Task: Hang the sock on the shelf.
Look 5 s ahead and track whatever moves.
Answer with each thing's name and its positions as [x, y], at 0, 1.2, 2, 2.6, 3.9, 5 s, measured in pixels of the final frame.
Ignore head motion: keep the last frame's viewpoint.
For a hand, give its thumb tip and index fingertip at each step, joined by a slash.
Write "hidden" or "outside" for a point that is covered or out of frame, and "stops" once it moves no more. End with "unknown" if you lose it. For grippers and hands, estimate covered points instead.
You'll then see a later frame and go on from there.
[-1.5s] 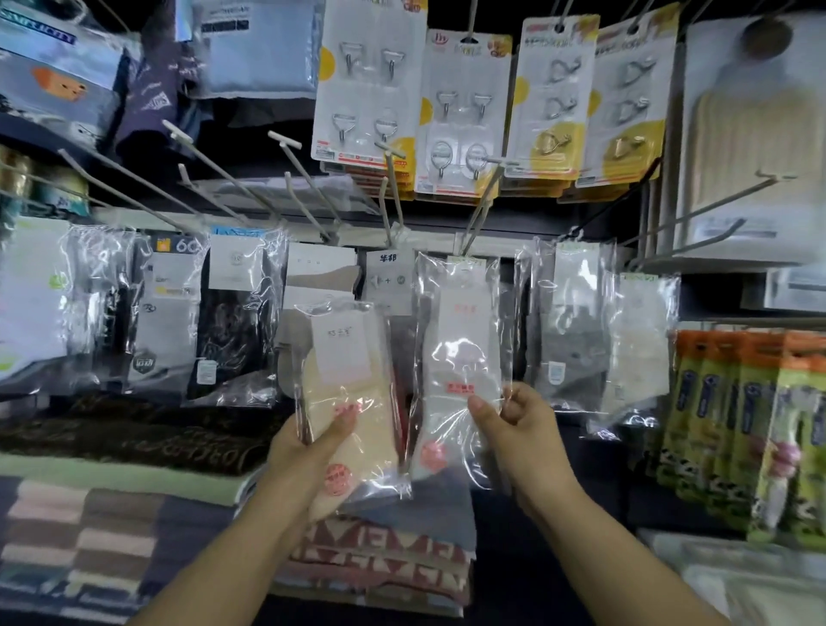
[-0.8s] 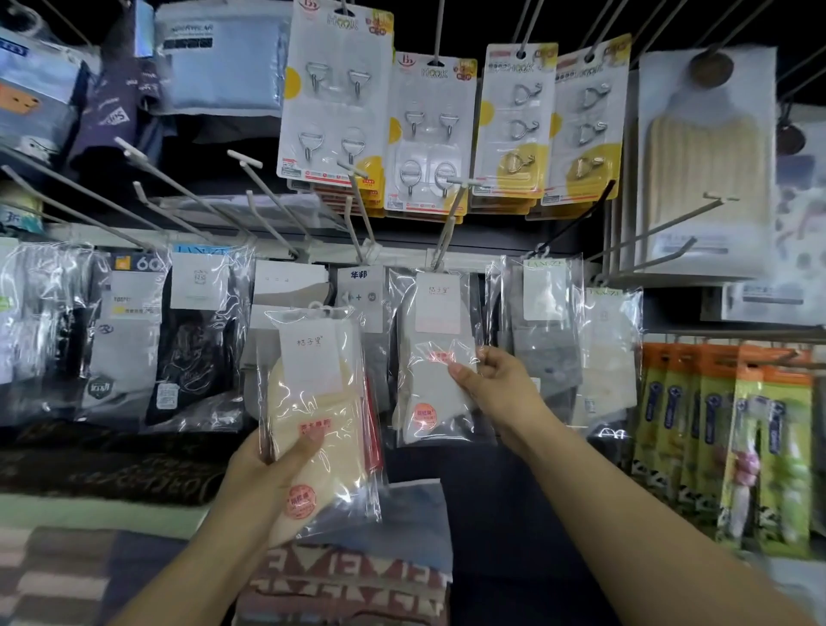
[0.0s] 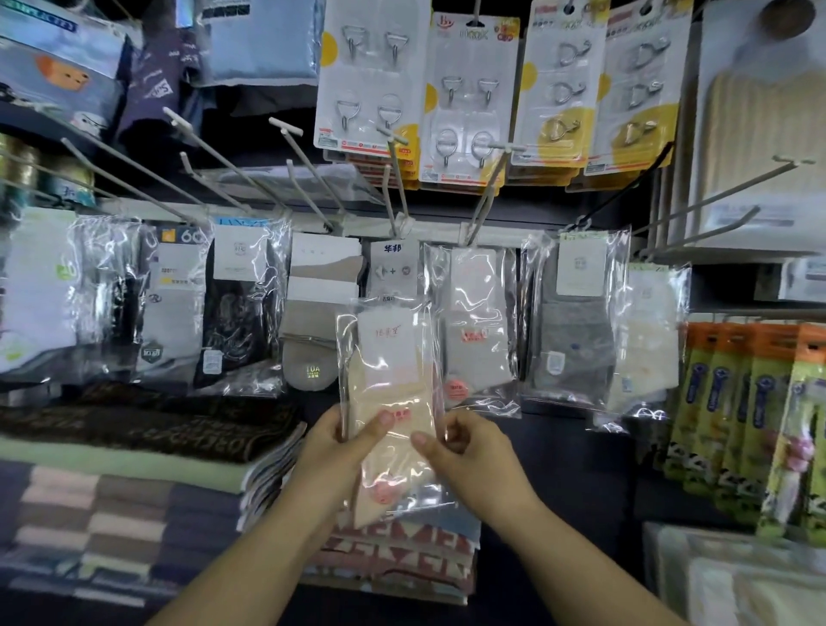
cream socks pack: [391, 410] [479, 335] [475, 272] hidden hidden hidden
pink socks pack: hidden [365, 399] [444, 388] [472, 331] hidden hidden
red socks pack: hidden [414, 402] [365, 390] [363, 380] [470, 324] [459, 368]
left hand: [394, 417]/[389, 403] [356, 402]/[355, 395] [360, 396]/[370, 399] [351, 388]/[360, 390] [356, 402]/[368, 396] outside
right hand: [411, 435]/[425, 436] [489, 368]/[504, 359] [454, 414]/[465, 403] [486, 343]/[495, 332] [476, 325]/[474, 327] outside/[353, 613]

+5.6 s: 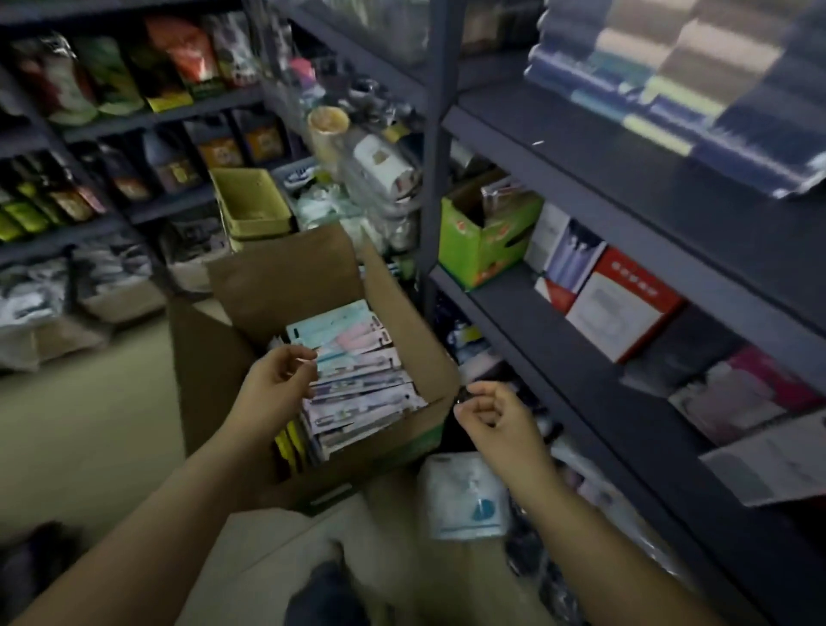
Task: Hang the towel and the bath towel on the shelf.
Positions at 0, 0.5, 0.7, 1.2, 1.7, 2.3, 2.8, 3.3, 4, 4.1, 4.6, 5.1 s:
lilac toothbrush packs: [355, 370] [355, 370] [355, 370] [355, 370] [355, 370] [347, 374] [323, 348] [277, 336] [258, 315] [257, 312] [257, 313] [268, 307]
yellow and blue towel packet: [284, 448] [284, 448] [284, 448] [284, 448] [284, 448] [284, 448] [284, 448] [284, 448] [284, 448] [284, 448] [279, 425] [330, 410]
yellow and blue towel packet: [298, 441] [298, 441] [298, 441] [298, 441] [298, 441] [298, 441] [298, 441] [298, 441] [298, 441] [298, 441] [290, 425] hidden
left hand: [313, 360]/[318, 357] [261, 345]/[266, 347] [260, 344]/[265, 347] [295, 342]/[297, 340] [322, 372]/[312, 358] [318, 375]/[311, 369] [285, 360]/[303, 357] [263, 343]/[279, 345] [249, 326]/[255, 329] [248, 323]/[253, 326] [248, 325]/[251, 326] [262, 320]/[265, 318]
right hand: [454, 406]/[463, 390] [319, 367]/[332, 363] [316, 374]/[328, 372] [328, 386]/[341, 391] [334, 397]/[334, 401] [327, 390]/[336, 399] [294, 361]/[308, 357] [250, 354]/[265, 347] [277, 410]/[290, 417] [279, 415]/[295, 421] [268, 410]/[285, 401] [331, 381]/[338, 382]

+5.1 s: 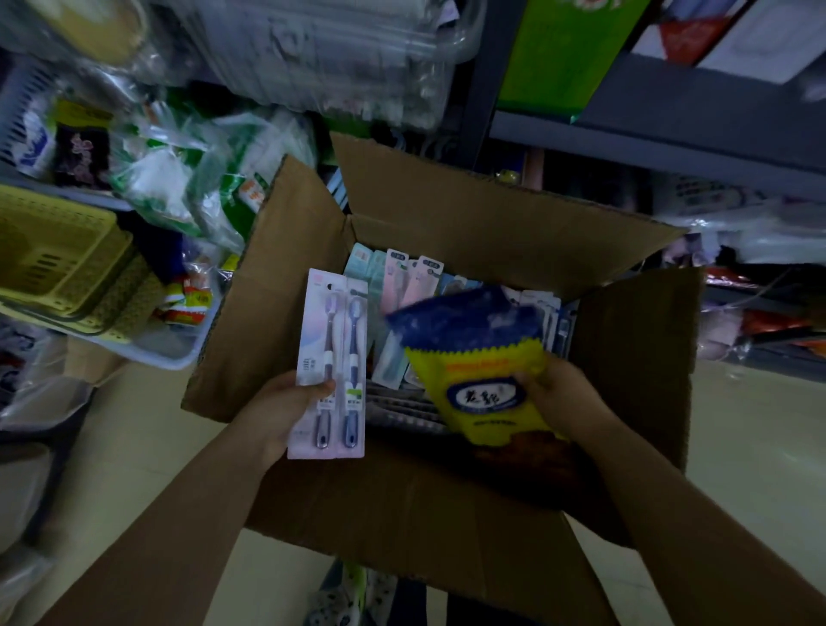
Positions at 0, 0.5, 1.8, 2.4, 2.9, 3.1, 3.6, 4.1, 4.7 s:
lilac toothbrush packs: [330, 365] [390, 329] [379, 318] [379, 318] [379, 318] [379, 318] hidden hidden hidden
yellow and blue towel packet: [488, 387] [542, 385] [302, 306] [243, 323] [232, 327] [237, 323] [271, 281] [348, 206] [463, 229]
green checked bath towel pack: hidden hidden hidden [379, 421] [382, 421] [400, 412] [544, 294] [491, 298] [619, 353]
grey checked bath towel pack: hidden hidden hidden hidden hidden hidden [436, 267] [412, 191] [494, 258]
left hand: [337, 384]/[337, 379] [398, 342]/[386, 341] [286, 348]/[278, 313] [230, 371]/[216, 327] [222, 373]/[214, 340] [224, 372]/[216, 338] [256, 316]/[248, 303] [388, 261]/[395, 274] [571, 379]/[480, 273]
right hand: [513, 368]/[507, 360] [575, 353]/[570, 349] [461, 383]/[463, 369] [411, 427]/[404, 397] [422, 423]/[409, 408] [425, 394]/[427, 399] [611, 239]/[589, 232] [584, 222]/[559, 218] [721, 301]/[683, 273]

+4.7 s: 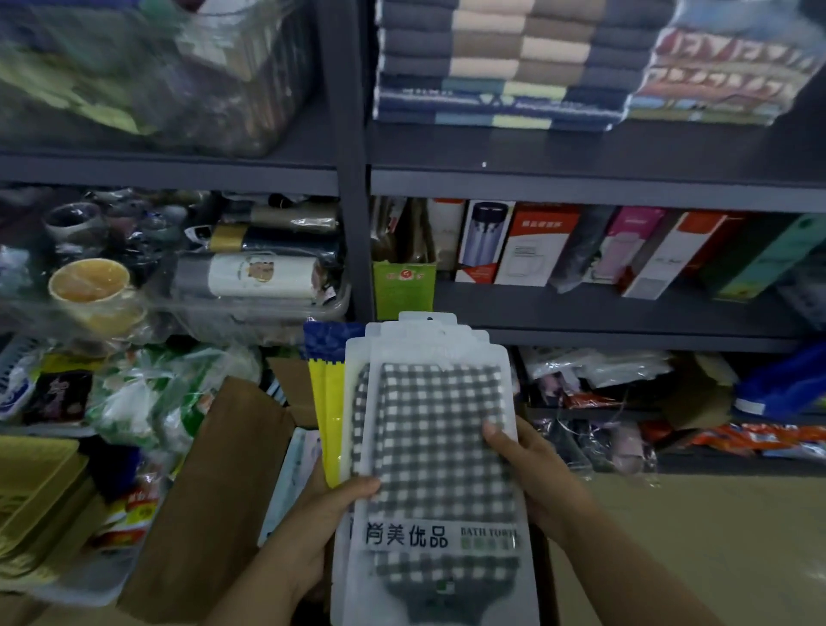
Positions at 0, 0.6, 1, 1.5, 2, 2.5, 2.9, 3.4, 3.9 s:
yellow and blue towel packet: [334, 413] [758, 389] outside outside outside outside outside outside hidden
yellow and blue towel packet: [316, 407] [709, 361] outside outside outside outside hidden hidden hidden
green checked bath towel pack: [441, 471] [789, 462] outside outside outside outside outside outside outside
grey checked bath towel pack: [357, 426] [796, 415] outside outside outside outside outside outside outside
left hand: [387, 488]/[364, 436] outside/[717, 396] outside outside outside outside outside unknown
right hand: [479, 428]/[474, 413] outside outside outside outside outside outside outside outside

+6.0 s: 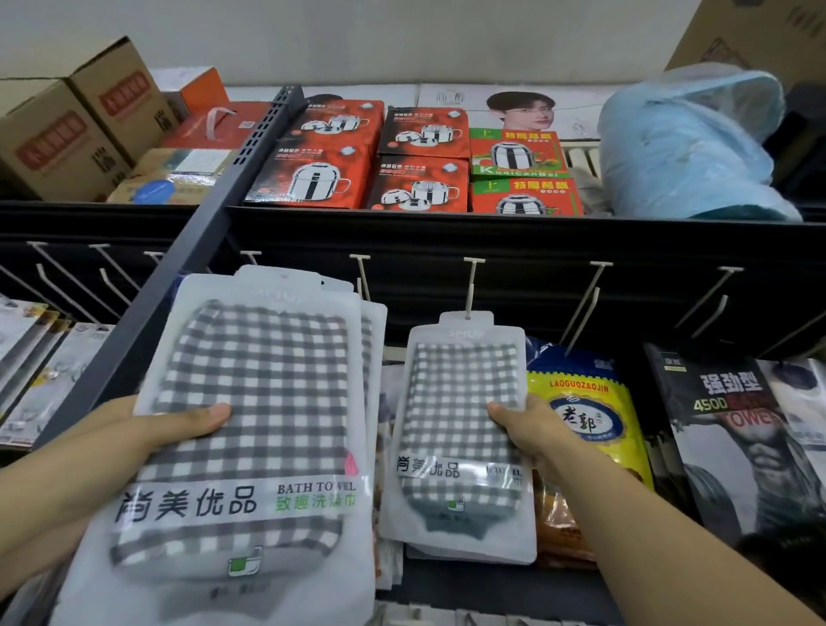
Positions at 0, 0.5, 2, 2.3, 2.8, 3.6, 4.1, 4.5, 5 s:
yellow and blue towel packet: hidden [233, 335] [231, 350] [201, 345] [226, 359] [332, 430] [304, 439] stops
green checked bath towel pack: [461, 436] [472, 550] stops
grey checked bath towel pack: [245, 445] [337, 436] [474, 407] [470, 429] [460, 446] hidden hidden hidden hidden
grey checked bath towel pack with pink sticker: [372, 374] [427, 327] [294, 446] [275, 433] [293, 449] [461, 432] [466, 391] [466, 393] [471, 404]
left hand: [224, 414]/[225, 416] [319, 412]/[318, 406] [283, 407]/[278, 431] [257, 395]/[256, 420] [273, 409]/[278, 428] [348, 410]/[352, 426] [301, 441]/[301, 440] [292, 438]/[294, 434] [288, 435]/[247, 364]
right hand: [488, 405]/[497, 404] [394, 363]/[422, 373] [490, 385]/[507, 387] [483, 404]/[505, 405] [477, 433]/[511, 440] [499, 412]/[500, 420] [494, 372]/[502, 381] [493, 378]/[505, 387] [500, 391]/[510, 396]

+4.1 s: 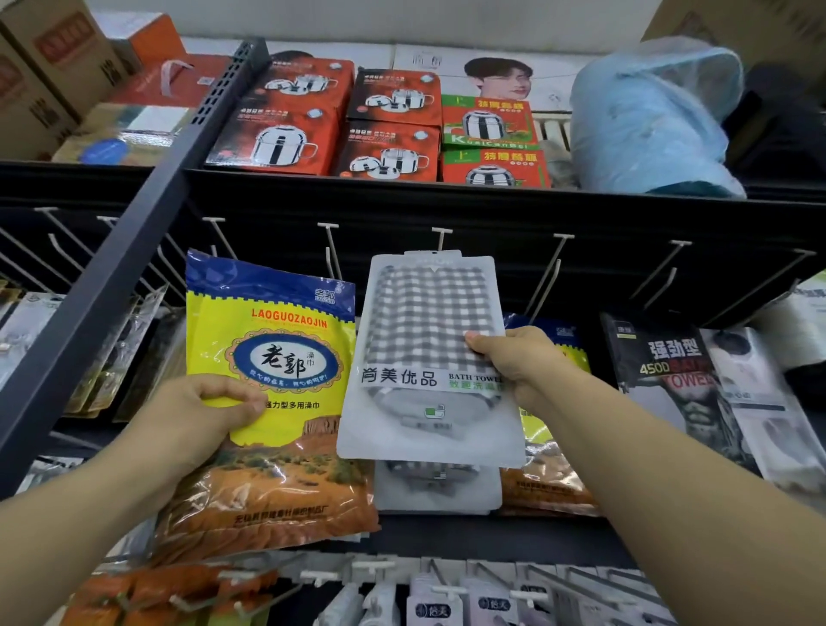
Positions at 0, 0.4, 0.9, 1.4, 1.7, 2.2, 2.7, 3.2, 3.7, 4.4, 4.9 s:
yellow and blue towel packet: [271, 403] [264, 399] [270, 399] [272, 399] [258, 408] [286, 415] [451, 409] [578, 375] [573, 361] [573, 382] [547, 407]
yellow and blue towel packet: hidden hidden hidden hidden hidden hidden [347, 391] [425, 409] [402, 398] [401, 396] [392, 409]
grey checked bath towel pack with pink sticker: [432, 358] [431, 360] [436, 371] [433, 393] [434, 408] [428, 411] hidden hidden hidden [518, 393] [518, 393]
left hand: [268, 405]/[268, 404] [259, 402]/[261, 398] [255, 399]/[212, 331] [261, 402]/[247, 363] [249, 404]/[232, 364] [268, 409]/[253, 370] [374, 382]/[363, 368] [404, 392]/[397, 372] [381, 384]/[364, 358] [379, 378]/[365, 351] [371, 387]/[361, 362]
right hand: [457, 339]/[465, 347] [457, 345]/[468, 353] [463, 357]/[473, 362] [459, 379]/[472, 386] [457, 391]/[473, 400] [456, 399]/[493, 372] [486, 391]/[500, 408] [610, 357]/[612, 363] [604, 351]/[607, 358] [600, 370]/[611, 377] [577, 398]/[589, 397]

